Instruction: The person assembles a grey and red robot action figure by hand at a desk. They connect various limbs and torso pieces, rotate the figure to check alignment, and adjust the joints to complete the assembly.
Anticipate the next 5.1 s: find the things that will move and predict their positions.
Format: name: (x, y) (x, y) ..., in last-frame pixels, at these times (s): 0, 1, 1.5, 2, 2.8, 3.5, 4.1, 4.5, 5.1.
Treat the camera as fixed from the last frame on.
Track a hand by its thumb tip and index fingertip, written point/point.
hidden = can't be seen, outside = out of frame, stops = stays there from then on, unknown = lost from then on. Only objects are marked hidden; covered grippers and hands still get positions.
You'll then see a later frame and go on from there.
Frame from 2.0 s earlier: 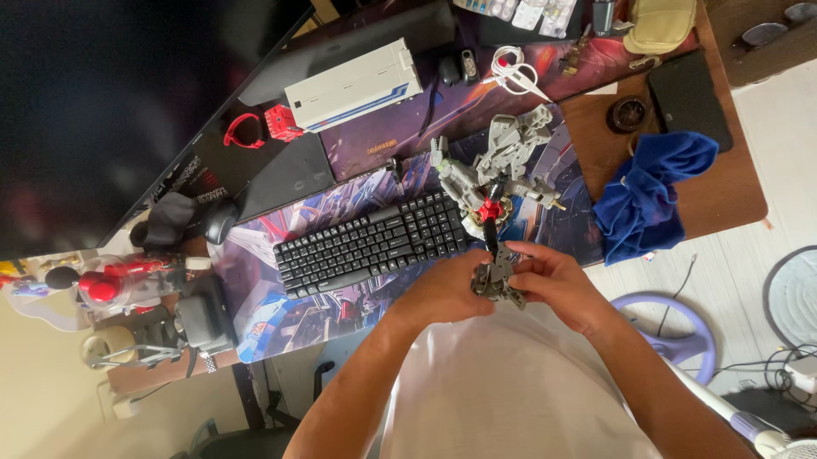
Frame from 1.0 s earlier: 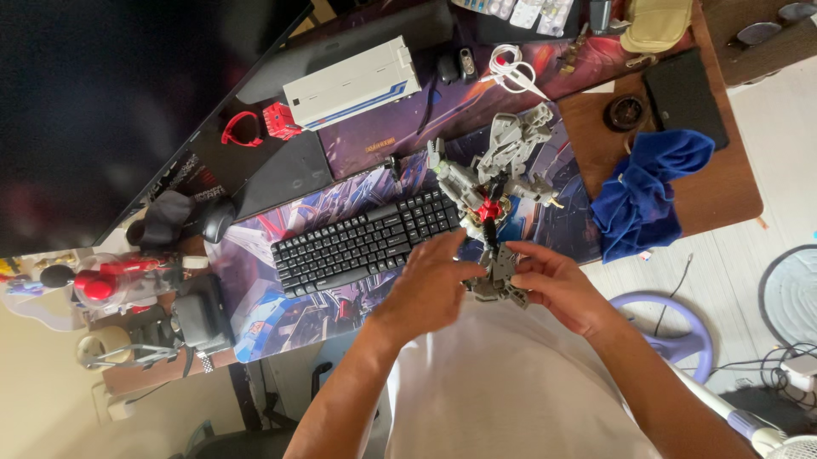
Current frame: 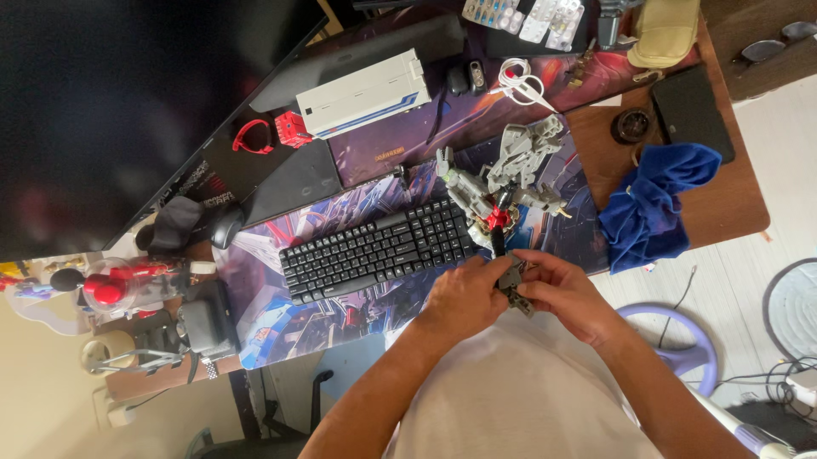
grey and red robot action figure: (502, 214) (500, 213) (502, 217) (503, 214) (502, 215) (501, 217) (498, 218) (500, 218) (520, 226)
left hand: (496, 295)/(504, 271) (495, 285)/(491, 266) (499, 318)/(504, 279) (488, 310)/(488, 285) (481, 300)/(484, 268) (457, 274)/(459, 253) (477, 323)/(460, 282) (492, 297)/(491, 278) (506, 260)/(502, 279)
right hand: (525, 289)/(514, 257) (520, 285)/(514, 253) (517, 302)/(514, 252) (515, 291)/(509, 250) (511, 271)/(509, 254) (510, 268)/(507, 255) (510, 265)/(506, 255) (514, 269)/(506, 256) (559, 281)/(528, 269)

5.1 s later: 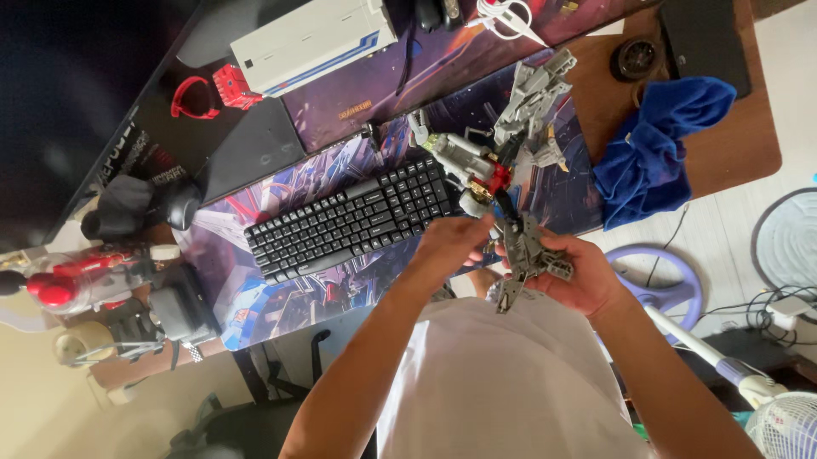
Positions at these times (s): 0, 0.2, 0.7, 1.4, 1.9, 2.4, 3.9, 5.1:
grey and red robot action figure: (503, 179) (505, 177) (510, 186) (504, 187) (510, 184) (504, 179) (501, 190) (494, 193)
left hand: (489, 219)/(486, 237) (510, 208)/(507, 230) (501, 221)/(499, 221) (472, 265)/(476, 235) (497, 248)/(489, 229) (503, 241)/(488, 227) (493, 241)/(482, 233) (484, 304)/(467, 290)
right hand: (547, 237)/(513, 225) (531, 222)/(495, 238) (511, 234)/(488, 245) (491, 284)/(504, 244) (514, 252)/(509, 238) (521, 241)/(507, 226) (503, 229)/(499, 238) (495, 269)/(491, 248)

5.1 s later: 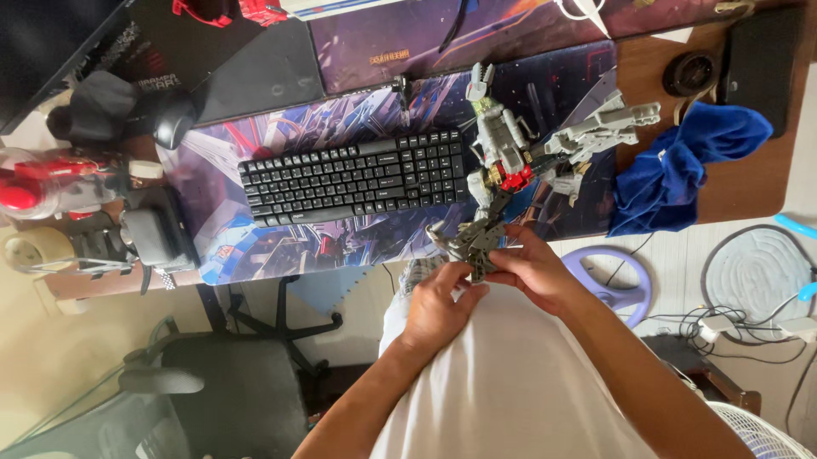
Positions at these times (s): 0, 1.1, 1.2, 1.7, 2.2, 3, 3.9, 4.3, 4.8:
left hand: (484, 288)/(470, 271) (453, 262)/(449, 249) (454, 261)/(450, 247) (466, 263)/(452, 240) (498, 286)/(466, 278) (452, 240)/(411, 200) (457, 239)/(443, 220) (462, 256)/(438, 212) (461, 254)/(447, 229)
right hand: (498, 254)/(496, 230) (489, 252)/(484, 233) (488, 252)/(482, 231) (491, 250)/(487, 228) (494, 237)/(474, 246) (484, 249)/(472, 239) (495, 249)/(477, 242) stops

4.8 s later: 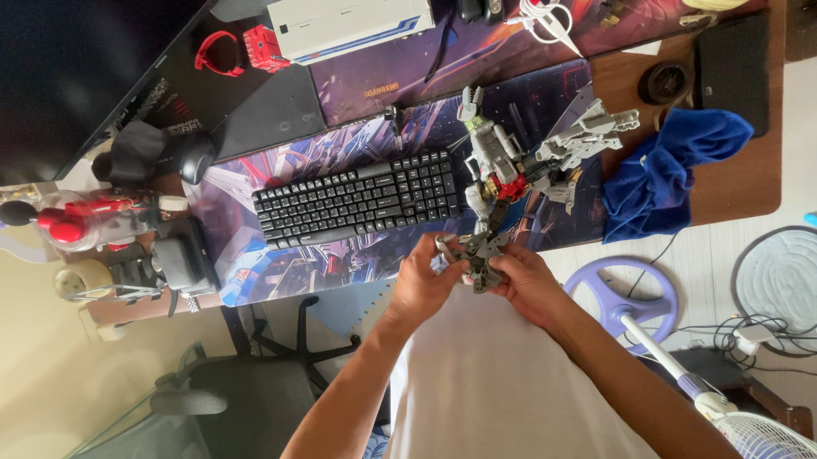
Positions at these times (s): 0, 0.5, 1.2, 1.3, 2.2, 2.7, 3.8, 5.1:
grey and red robot action figure: (516, 185) (517, 185) (521, 191) (523, 192) (532, 192) (530, 199) (536, 207) (540, 208)
left hand: (463, 264)/(449, 241) (463, 262)/(449, 234) (435, 241)/(437, 240) (429, 241)/(439, 225) (500, 241)/(497, 237) (510, 241)/(510, 237) (529, 239)/(517, 240) (535, 236)/(527, 245)
right hand: (495, 259)/(481, 250) (496, 260)/(483, 249) (505, 266)/(494, 258) (509, 269)/(494, 257) (548, 264)/(519, 265) (551, 252)/(541, 265) (527, 284)/(550, 258) (544, 305)/(560, 266)

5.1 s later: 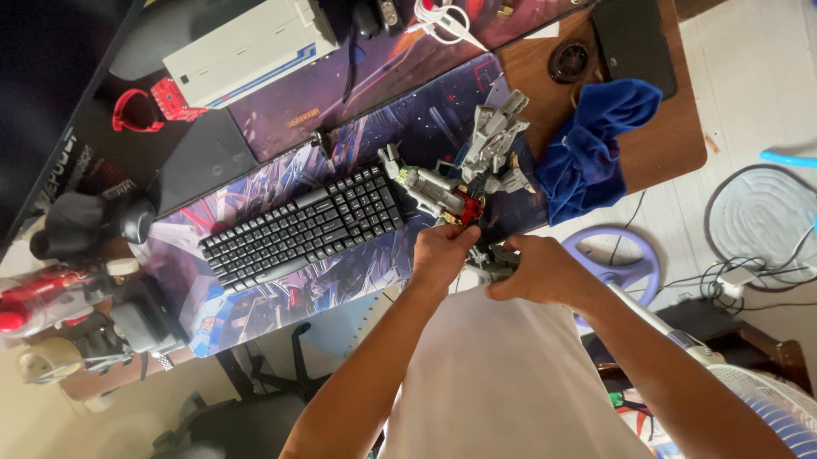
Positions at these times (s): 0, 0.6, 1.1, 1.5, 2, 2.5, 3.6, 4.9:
grey and red robot action figure: (476, 200) (475, 198) (483, 196) (487, 205) stops
left hand: (477, 228)/(473, 237) (478, 223)/(476, 237) (491, 216)/(490, 237) (497, 221)/(490, 238) (497, 217)/(488, 237) (495, 241)/(501, 251) (490, 233)/(506, 243) (487, 239)/(496, 244)
right hand: (493, 295)/(507, 252) (516, 283)/(517, 241) (500, 278)/(574, 208) (532, 218)/(556, 189) (532, 211)/(537, 180) (523, 200)/(521, 192) (488, 231)/(514, 196) (485, 256)/(515, 196)

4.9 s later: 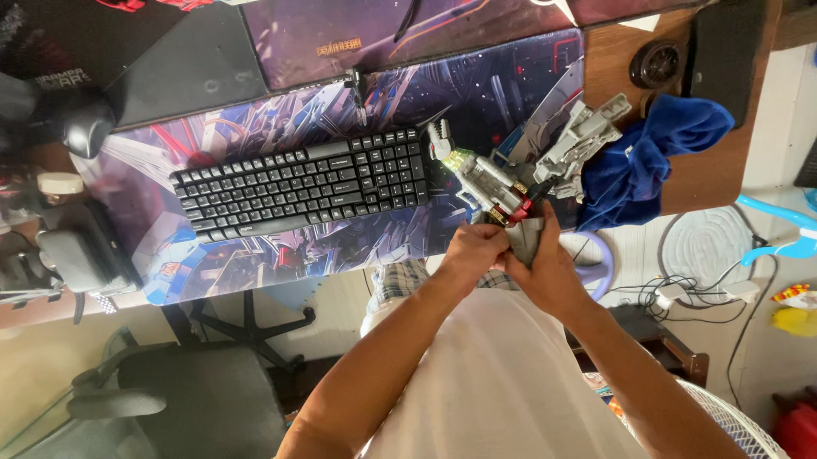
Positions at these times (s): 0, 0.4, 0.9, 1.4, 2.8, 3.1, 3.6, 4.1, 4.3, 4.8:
grey and red robot action figure: (522, 201) (522, 194) (499, 199) (486, 185) (510, 140) (527, 124) (518, 146) (498, 145) (481, 138) (493, 145)
left hand: (507, 237)/(513, 244) (507, 243)/(514, 251) (495, 242)/(485, 237) (487, 232)/(464, 230) (467, 174)/(449, 144) (507, 206)/(459, 169) (463, 211)/(465, 183) (448, 212)/(441, 196) (421, 159)/(419, 157) (507, 123)/(488, 121)
right hand: (506, 256)/(551, 200) (504, 251)/(562, 203) (509, 258)/(519, 225) (503, 224)/(503, 201) (542, 160)/(522, 165) (549, 150)/(523, 155) (553, 175)/(528, 177) (497, 215)/(525, 212) (499, 198)/(525, 182) (505, 203)/(536, 188)

